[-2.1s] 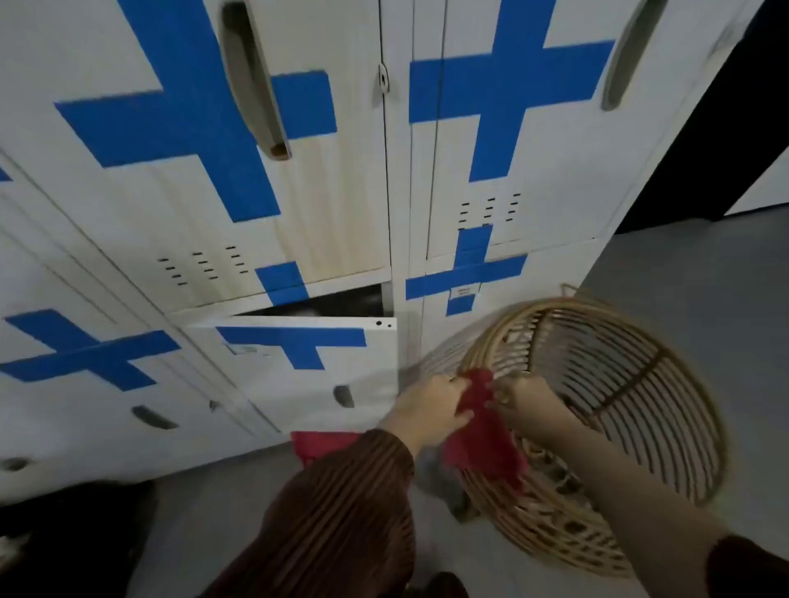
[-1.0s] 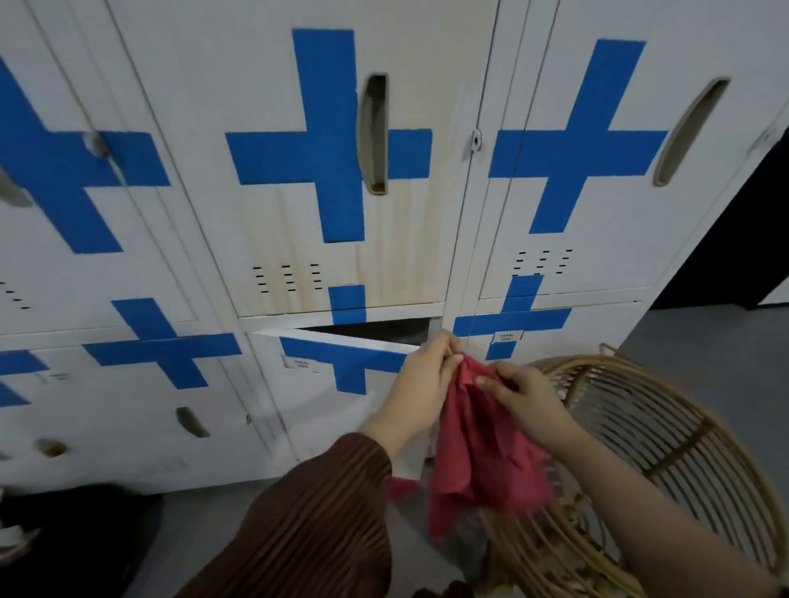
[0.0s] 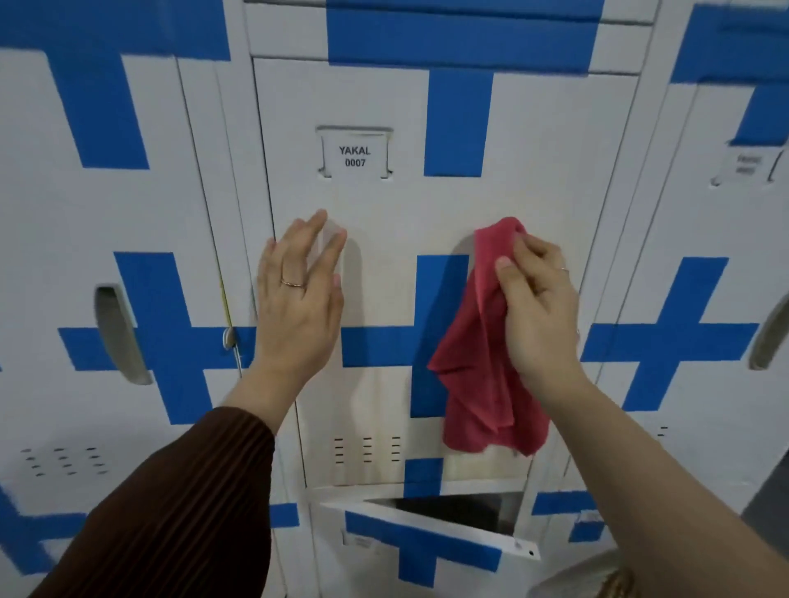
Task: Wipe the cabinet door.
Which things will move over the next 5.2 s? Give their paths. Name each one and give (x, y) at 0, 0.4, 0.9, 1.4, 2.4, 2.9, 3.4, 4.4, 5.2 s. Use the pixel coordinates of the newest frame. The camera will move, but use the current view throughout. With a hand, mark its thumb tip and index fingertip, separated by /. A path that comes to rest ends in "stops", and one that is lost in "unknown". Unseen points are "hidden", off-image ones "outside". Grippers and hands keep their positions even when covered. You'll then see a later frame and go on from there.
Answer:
red cloth rag: (483, 351) (502, 340) (468, 325) (477, 312) (516, 355) (533, 339) (534, 354) (532, 407) (523, 411)
left hand: (330, 266)/(336, 227) (304, 227)/(285, 168) (301, 223)/(274, 169) (289, 213)/(259, 158) (289, 210)/(259, 147) (286, 209)/(259, 150) (285, 209)/(258, 150) (292, 208)/(251, 146) (294, 210)/(250, 148)
right hand: (504, 253)/(490, 234) (486, 267)/(506, 232) (420, 279)/(443, 230) (431, 259)/(493, 204) (501, 294)/(557, 268) (501, 275)/(564, 240) (498, 299)/(552, 261) (485, 365)/(526, 328) (482, 371)/(534, 336)

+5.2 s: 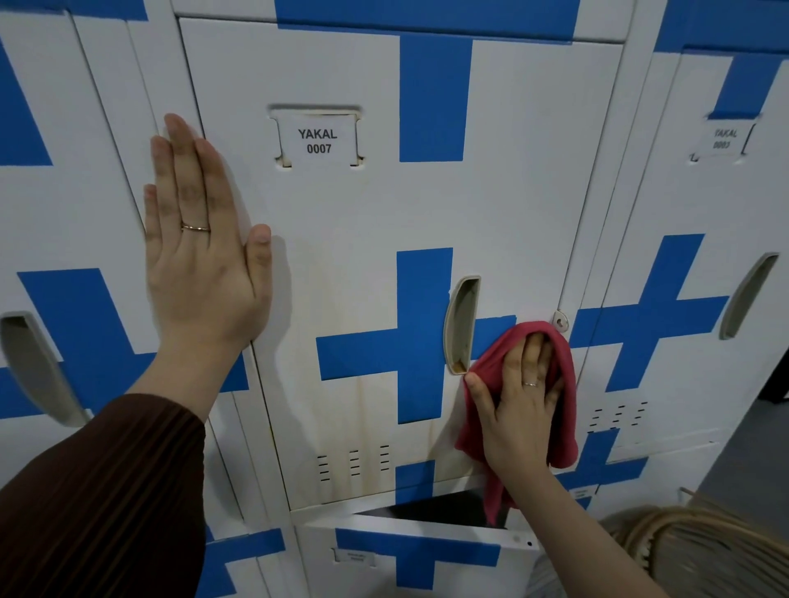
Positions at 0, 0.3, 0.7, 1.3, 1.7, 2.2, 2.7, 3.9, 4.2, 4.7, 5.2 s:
red cloth rag: (518, 409) (510, 411) (519, 403) (515, 378) (530, 332) (531, 338) (527, 341) (527, 336) (525, 341) (529, 341) (529, 357)
right hand: (472, 370)/(523, 328) (447, 372)/(506, 331) (476, 367)/(527, 323) (483, 323)/(539, 292) (486, 271)/(533, 232) (490, 283)/(525, 234) (485, 277)/(542, 225) (481, 268)/(545, 221) (485, 270)/(549, 227) (487, 274)/(560, 229) (481, 297)/(553, 247)

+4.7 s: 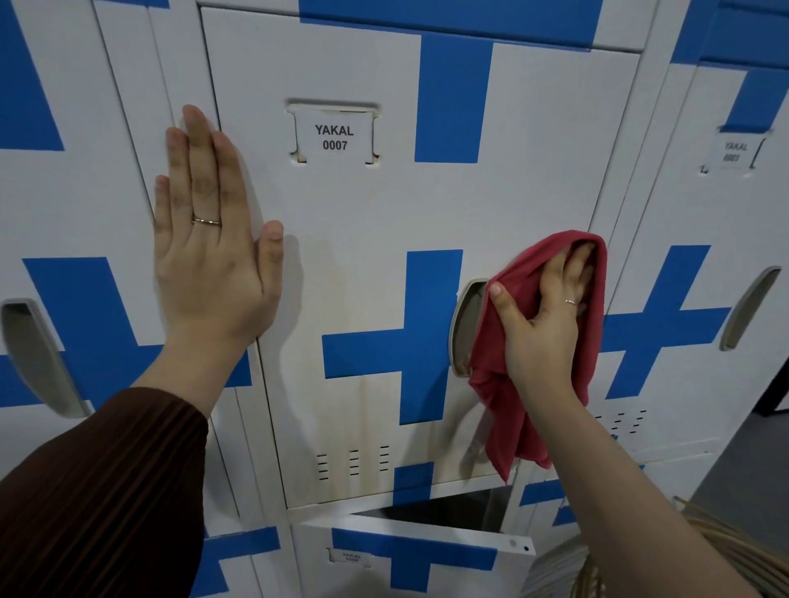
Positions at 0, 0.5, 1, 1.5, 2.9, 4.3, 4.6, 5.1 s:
red cloth rag: (535, 345) (535, 362) (527, 397) (517, 400) (505, 347) (503, 399) (499, 370) (504, 350)
right hand: (495, 277)/(570, 235) (488, 300)/(562, 253) (475, 368)/(526, 316) (462, 372)/(513, 320) (461, 277)/(547, 234) (448, 369)/(507, 318) (442, 324)/(517, 274) (456, 290)/(542, 244)

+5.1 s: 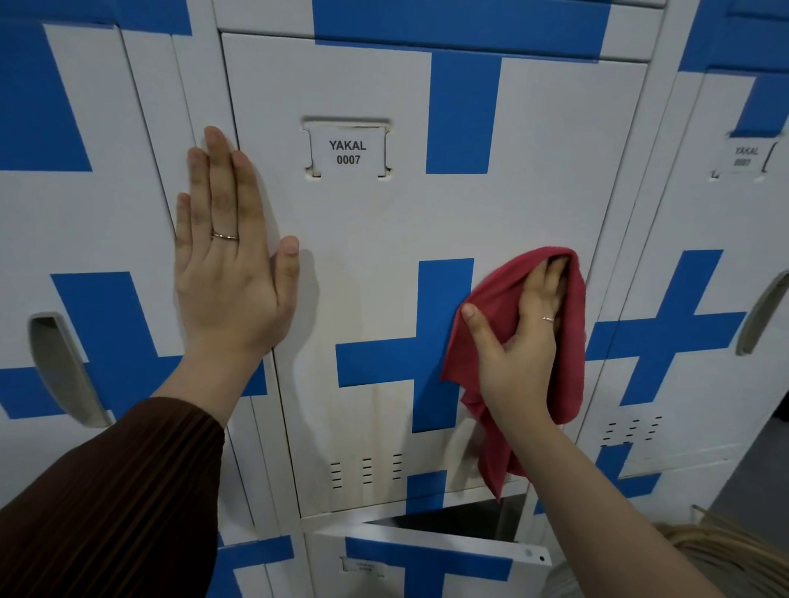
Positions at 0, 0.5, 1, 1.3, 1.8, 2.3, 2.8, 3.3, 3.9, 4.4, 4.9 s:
red cloth rag: (517, 358) (513, 394) (516, 351) (531, 349) (534, 350) (520, 362) (474, 404) (469, 415) (468, 405) (481, 462) (483, 475)
right hand: (467, 298)/(553, 252) (458, 363)/(518, 309) (476, 282)/(567, 240) (491, 277)/(585, 239) (489, 279)/(586, 232) (484, 300)/(546, 268) (472, 316)/(487, 303) (460, 324)/(454, 334) (473, 297)/(476, 293) (460, 386)/(467, 381) (468, 364)/(470, 361)

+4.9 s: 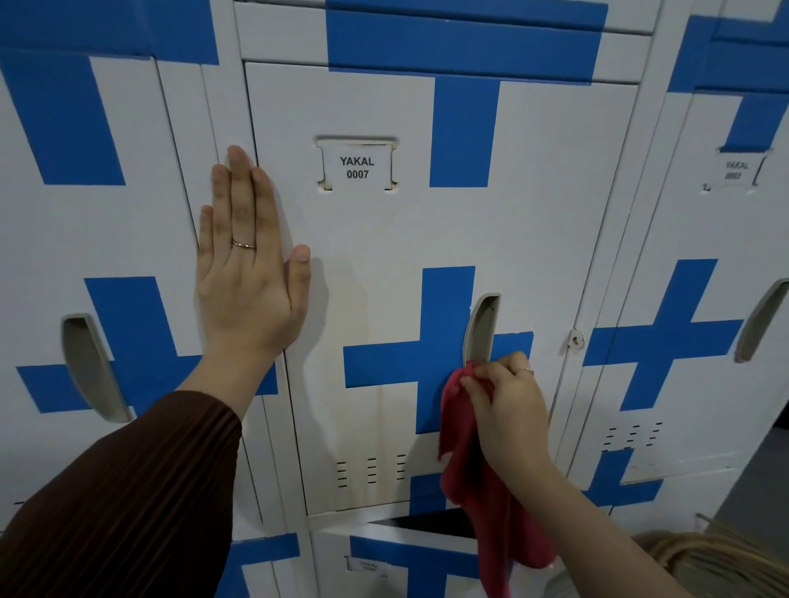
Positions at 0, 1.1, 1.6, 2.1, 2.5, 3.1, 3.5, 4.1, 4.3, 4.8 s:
red cloth rag: (483, 475) (482, 474) (485, 458) (470, 436) (484, 468) (486, 478) (474, 435) (493, 492) (498, 487) (464, 426)
right hand: (470, 367)/(472, 365) (466, 368)/(469, 362) (468, 343)/(466, 339) (462, 316)/(467, 315) (457, 369)/(467, 372) (465, 373)/(470, 368) (468, 304)/(476, 305) (458, 397)/(474, 389) (458, 397)/(473, 388) (465, 304)/(473, 307)

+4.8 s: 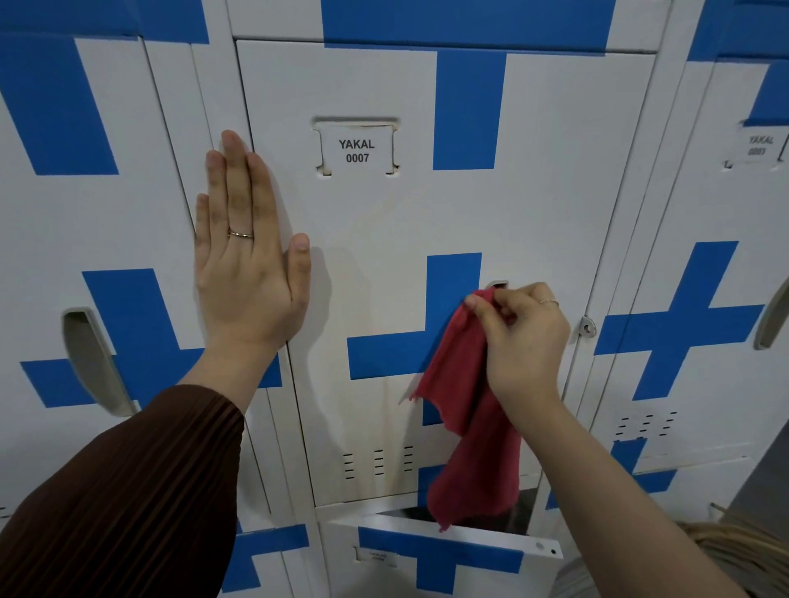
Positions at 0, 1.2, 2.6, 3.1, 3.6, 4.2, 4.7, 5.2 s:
red cloth rag: (472, 417) (514, 489) (492, 464) (504, 479) (507, 483) (492, 479) (494, 476) (472, 418)
right hand: (471, 293)/(479, 295) (475, 368)/(479, 356) (469, 354)/(480, 366) (472, 363)/(482, 363) (470, 373)/(483, 372) (465, 400)/(482, 382) (472, 356)/(481, 353) (475, 300)/(480, 300)

